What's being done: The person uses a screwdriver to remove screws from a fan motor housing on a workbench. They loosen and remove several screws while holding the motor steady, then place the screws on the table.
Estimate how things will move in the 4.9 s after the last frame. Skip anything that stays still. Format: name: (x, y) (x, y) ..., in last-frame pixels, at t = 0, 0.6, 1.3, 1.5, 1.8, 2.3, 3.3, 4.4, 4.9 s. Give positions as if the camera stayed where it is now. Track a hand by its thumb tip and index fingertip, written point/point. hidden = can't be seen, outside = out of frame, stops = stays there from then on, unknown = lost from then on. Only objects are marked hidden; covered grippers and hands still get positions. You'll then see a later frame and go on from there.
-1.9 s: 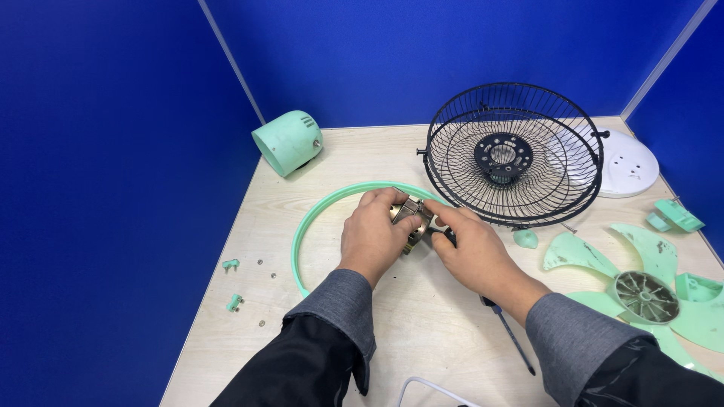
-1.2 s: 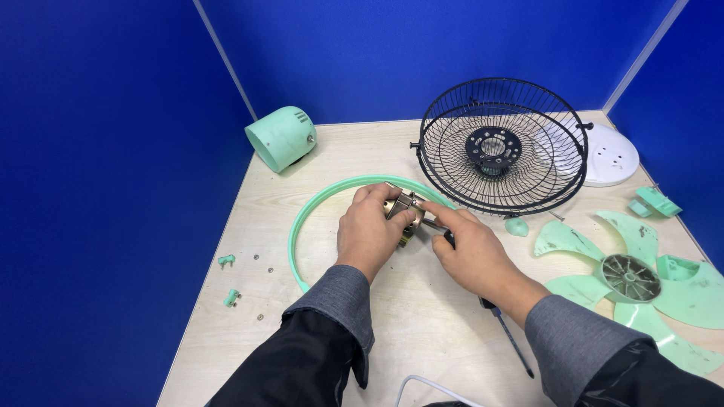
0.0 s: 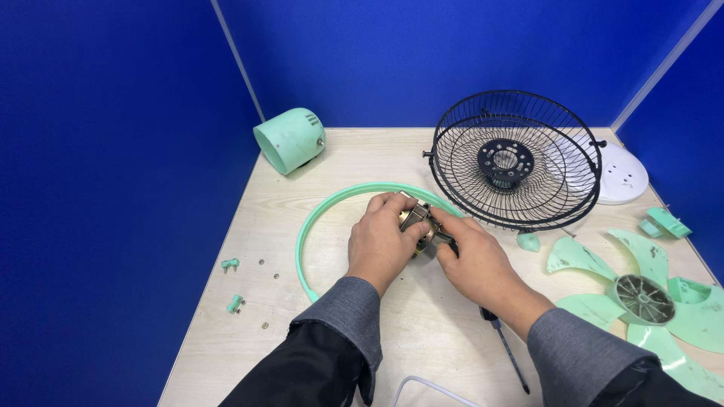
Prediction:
black-handled screwdriver: (492, 318) (492, 312) (498, 322) (503, 329) (497, 309) hidden hidden hidden hidden
right hand: (440, 243)/(433, 207) (443, 241)/(435, 205) (451, 252)/(445, 221) (450, 256)/(449, 226) (445, 238)/(443, 211) (427, 226)/(415, 201) (427, 227)/(414, 206) (416, 206)/(418, 207) (416, 210)/(422, 207)

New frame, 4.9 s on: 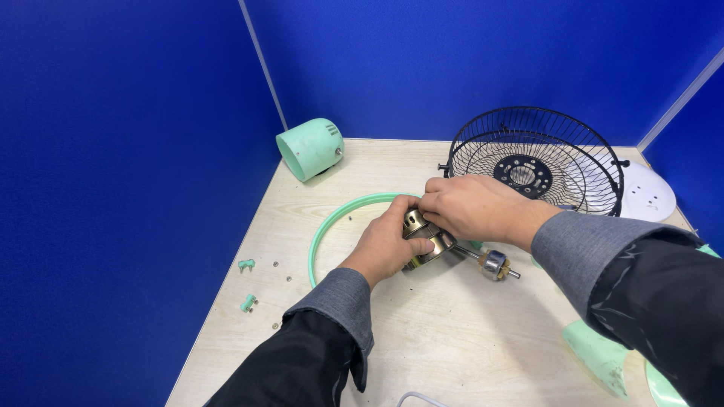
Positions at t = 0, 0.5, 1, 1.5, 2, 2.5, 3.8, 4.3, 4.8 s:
metal fan motor housing: (427, 237) (426, 237) (427, 240) (419, 242) (419, 247) (429, 244) (393, 253) (403, 267) (395, 257)
black-handled screwdriver: hidden hidden hidden hidden hidden (532, 297) (491, 254) (498, 259) (504, 265)
left hand: (433, 249)/(421, 208) (433, 249)/(422, 207) (433, 254)/(424, 214) (433, 239)/(425, 218) (420, 216)/(420, 215) (445, 234)/(433, 214) (398, 280)/(379, 222) (391, 273)/(411, 231) (377, 294)/(390, 238)
right hand: (426, 219)/(433, 217) (441, 226)/(428, 219) (450, 243)/(428, 218) (440, 242)/(431, 215) (437, 247)/(432, 223) (463, 225)/(464, 223) (554, 222)/(547, 216) (582, 254)/(557, 258) (593, 258)/(561, 259)

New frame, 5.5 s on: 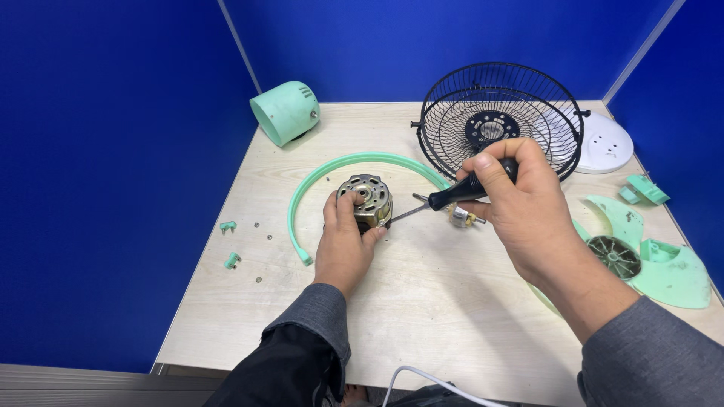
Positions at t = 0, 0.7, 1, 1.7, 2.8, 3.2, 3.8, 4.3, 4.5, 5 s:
metal fan motor housing: (366, 203) (365, 202) (365, 202) (370, 205) (372, 204) (374, 204) (372, 201) (377, 204) (385, 211) (381, 218)
black-handled screwdriver: (443, 199) (430, 196) (429, 195) (401, 186) (398, 187) (405, 183) (398, 182) (402, 183) (403, 183) (400, 163)
left hand: (383, 230)/(360, 198) (384, 231)/(363, 197) (384, 231)/(363, 197) (387, 235)/(367, 199) (383, 230)/(366, 199) (384, 232)/(367, 200) (382, 229)/(367, 197) (387, 221)/(383, 184) (399, 208)/(399, 185) (408, 188)/(396, 169)
right hand: (479, 156)/(482, 160) (455, 154)/(463, 158) (454, 152)/(460, 156) (390, 153)/(404, 141) (394, 159)/(398, 147) (396, 142)/(429, 136) (390, 149)/(410, 140) (415, 155)/(392, 142) (397, 156)/(379, 137) (383, 161)/(383, 146)

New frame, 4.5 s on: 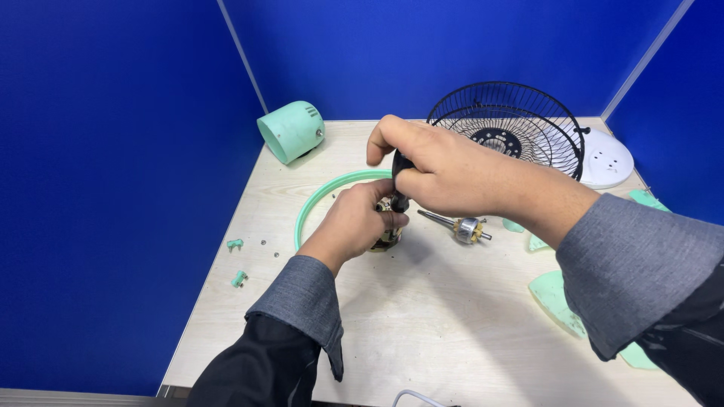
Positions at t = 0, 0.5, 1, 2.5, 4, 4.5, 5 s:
black-handled screwdriver: (400, 197) (399, 179) (399, 186) (397, 189) (398, 194) (414, 183) (422, 186)
left hand: (401, 223)/(401, 201) (408, 203)/(397, 185) (419, 211)/(398, 191) (409, 215)/(394, 185) (412, 214)/(404, 183) (419, 209)/(406, 190) (428, 220)/(413, 194)
right hand: (395, 171)/(377, 154) (381, 176)/(382, 163) (383, 176)/(386, 149) (400, 176)/(397, 168) (389, 167)/(385, 152) (416, 162)/(417, 128) (413, 166)/(423, 139)

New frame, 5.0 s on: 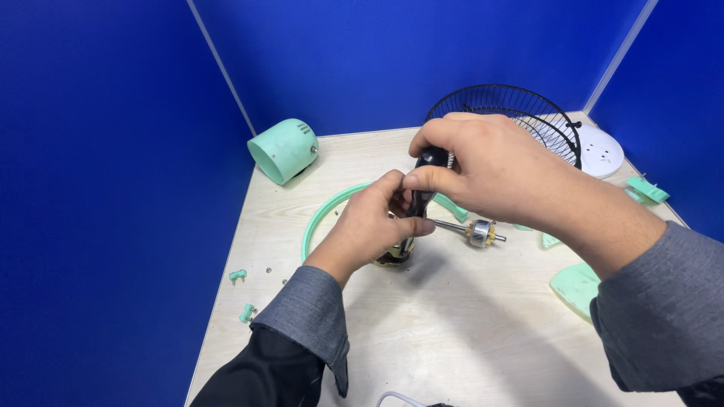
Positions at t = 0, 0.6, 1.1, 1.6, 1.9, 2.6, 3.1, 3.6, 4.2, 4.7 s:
metal fan motor housing: (395, 245) (395, 245) (395, 245) (394, 230) (396, 226) (398, 220) (402, 214) stops
black-handled screwdriver: (421, 199) (395, 209) (417, 219) (459, 232) (466, 240) (483, 289) (460, 295) (469, 283) stops
left hand: (429, 232)/(411, 207) (416, 229)/(403, 201) (353, 216)/(350, 183) (384, 270)/(367, 216) (370, 266)/(371, 205) (401, 227)/(367, 210) (398, 220)/(384, 207) (401, 220)/(385, 209) (400, 218)/(384, 209) (403, 223)/(385, 210)
right hand: (412, 180)/(419, 153) (405, 200)/(385, 180) (419, 182)/(414, 142) (464, 171)/(462, 154) (472, 174)/(468, 163) (424, 234)/(412, 224) (409, 234)/(407, 211) (415, 222)/(405, 212) (417, 223)/(405, 212) (423, 220)/(413, 207)

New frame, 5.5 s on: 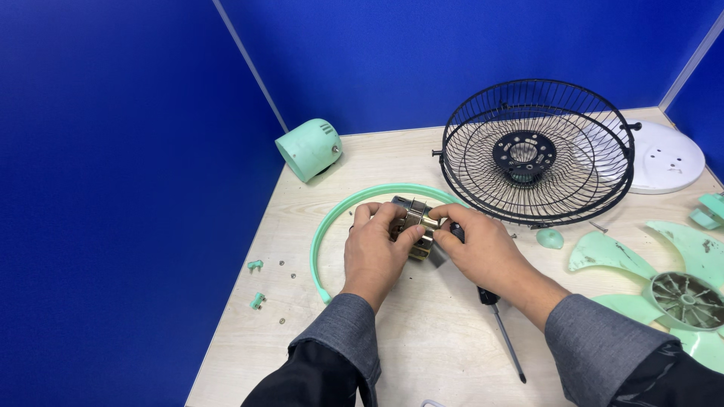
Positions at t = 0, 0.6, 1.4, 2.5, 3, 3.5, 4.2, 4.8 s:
metal fan motor housing: (413, 227) (419, 231) (420, 237) (418, 247) (404, 251) (413, 243) stops
black-handled screwdriver: (489, 297) (502, 309) (490, 318) (503, 340) (492, 357) (499, 349) (472, 235) (466, 229)
long metal screw: hidden hidden (420, 224) (381, 280) hidden hidden hidden hidden
left hand: (422, 230)/(405, 218) (414, 217)/(406, 220) (414, 227)/(416, 219) (381, 245)/(375, 245) (421, 242)/(388, 240) (413, 269)/(421, 232) (403, 273)/(422, 237) (404, 271)/(422, 237)
right hand: (438, 235)/(432, 218) (439, 246)/(439, 216) (433, 248)/(429, 239) (438, 277)/(432, 257) (426, 296)/(427, 290) (453, 272)/(453, 267) (488, 199)/(514, 177) (485, 194)/(506, 171)

